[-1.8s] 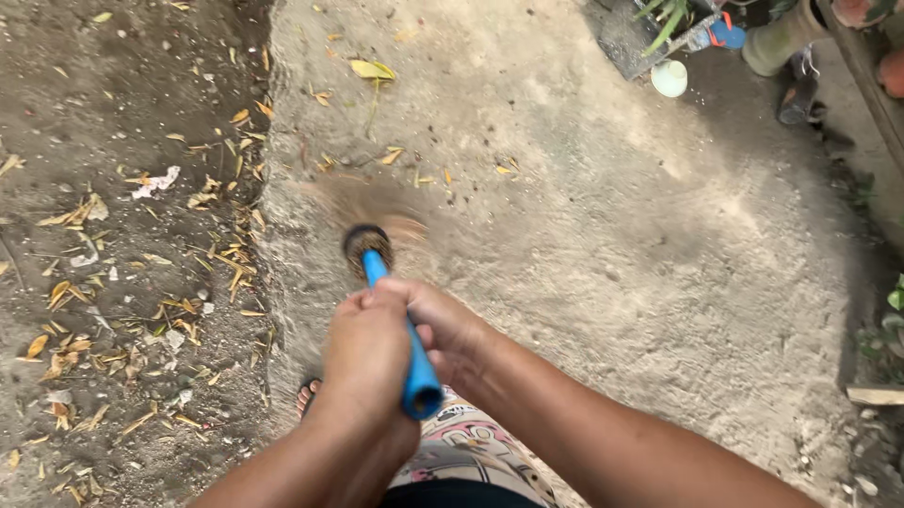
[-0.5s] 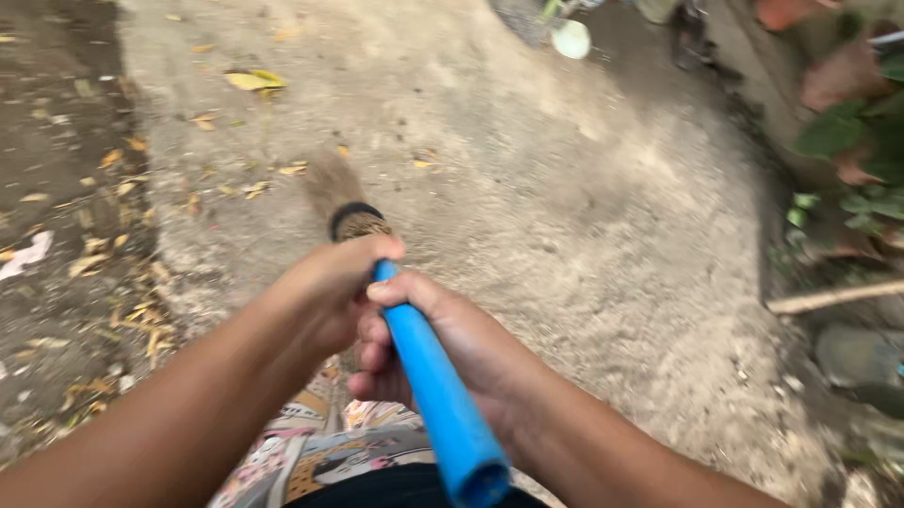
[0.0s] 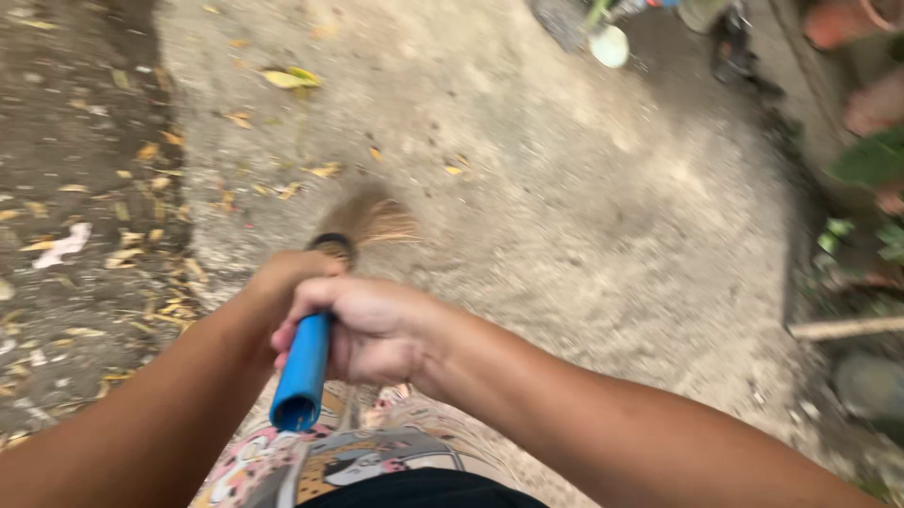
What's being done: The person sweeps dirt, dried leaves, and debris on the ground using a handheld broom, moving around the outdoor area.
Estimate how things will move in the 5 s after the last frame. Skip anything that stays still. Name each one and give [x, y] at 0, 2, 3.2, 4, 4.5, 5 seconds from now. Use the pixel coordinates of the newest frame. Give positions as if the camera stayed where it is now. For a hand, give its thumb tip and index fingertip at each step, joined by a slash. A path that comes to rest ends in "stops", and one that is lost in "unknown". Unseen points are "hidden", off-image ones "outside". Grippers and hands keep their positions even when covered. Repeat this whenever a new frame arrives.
stick broom with blue handle: [329, 262] [437, 184] [166, 64] [191, 10] outside outside
large yellow leaf: [290, 79] [290, 79] [24, 27] hidden hidden hidden
left hand: [350, 276]/[355, 282] [456, 196]/[453, 197] [202, 83]/[180, 83] [218, 26]/[214, 38] outside outside
right hand: [296, 309]/[288, 313] outside [389, 0]/[377, 10] outside outside outside

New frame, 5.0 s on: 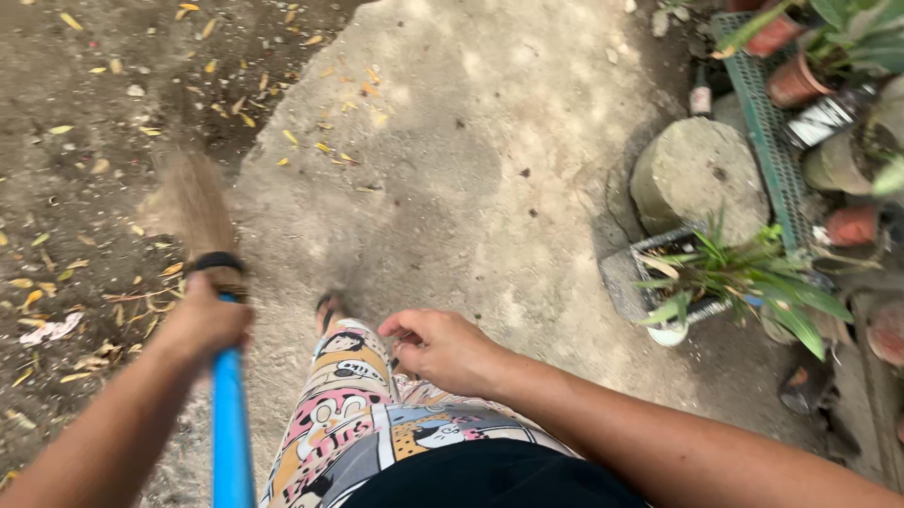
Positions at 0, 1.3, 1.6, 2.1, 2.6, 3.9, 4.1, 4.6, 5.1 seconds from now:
stick broom with blue handle: [222, 294] [352, 138] [215, 102] [427, 56] [279, 28] outside outside outside outside
left hand: [243, 313]/[207, 283] [354, 148]/[365, 140] [235, 115]/[230, 118] [435, 61]/[428, 53] [298, 38]/[259, 26] outside outside outside outside
right hand: [402, 351]/[387, 334] [356, 122]/[352, 122] [380, 62]/[369, 65] outside/[420, 0] outside outside outside outside outside

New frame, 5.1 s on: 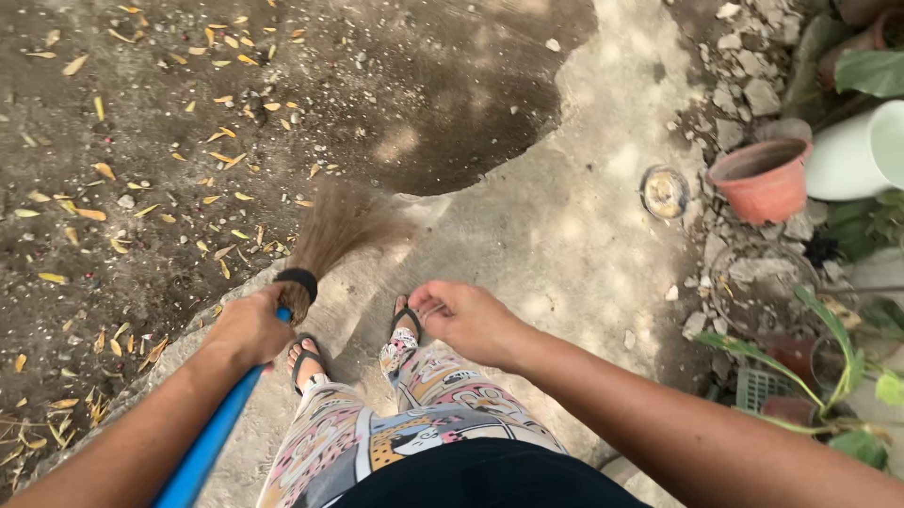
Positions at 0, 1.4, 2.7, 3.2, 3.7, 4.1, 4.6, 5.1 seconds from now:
stick broom with blue handle: [284, 310] [284, 185] [90, 245] [149, 154] outside outside outside outside
left hand: [288, 329]/[300, 292] [284, 200]/[293, 187] [109, 253]/[116, 242] [168, 140]/[177, 165] outside outside outside outside
right hand: [428, 323]/[415, 311] [302, 204]/[292, 199] [252, 155]/[243, 162] [220, 97]/[218, 128] outside/[254, 12] [282, 16]/outside outside outside

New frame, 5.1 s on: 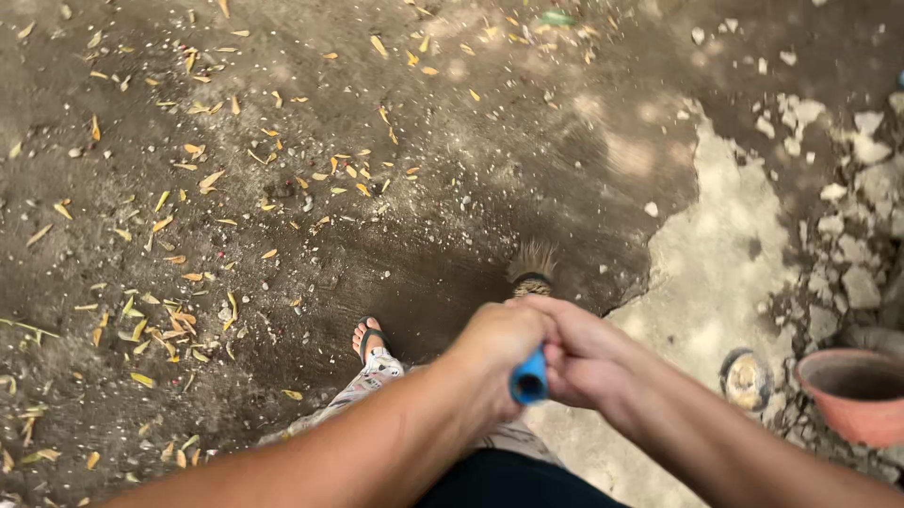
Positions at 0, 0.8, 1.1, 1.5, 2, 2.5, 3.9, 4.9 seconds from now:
stick broom with blue handle: [531, 301] [505, 264] [446, 217] [474, 125] [563, 134] [613, 75] outside [503, 19]
left hand: [554, 329]/[553, 333] [505, 291]/[502, 296] [458, 234]/[458, 236] [522, 192]/[517, 181] [576, 138]/[575, 141] [626, 111]/[622, 116] outside [510, 31]/[502, 35]
right hand: [522, 307]/[520, 323] [475, 274]/[475, 287] [447, 230]/[448, 245] [475, 173]/[490, 184] [543, 155]/[541, 169] [581, 111]/[577, 122] outside outside

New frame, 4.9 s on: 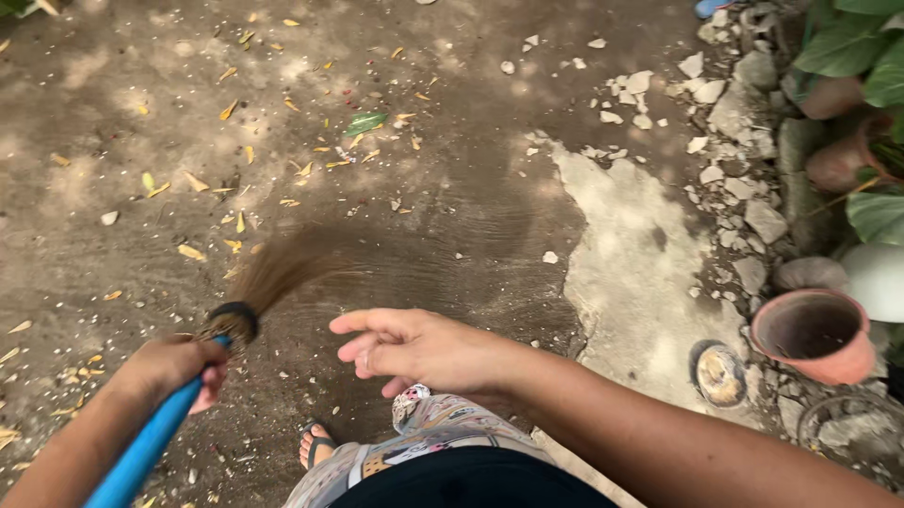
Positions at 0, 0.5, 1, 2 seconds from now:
stick broom with blue handle: [222, 339] [415, 296] [259, 299] [157, 197]
left hand: [240, 345]/[231, 356] [430, 302]/[418, 287] [278, 315]/[265, 306] [175, 213]/[162, 207]
right hand: [364, 365]/[336, 331] [398, 342]/[385, 290] [394, 327]/[371, 294] [292, 186]/[282, 176]

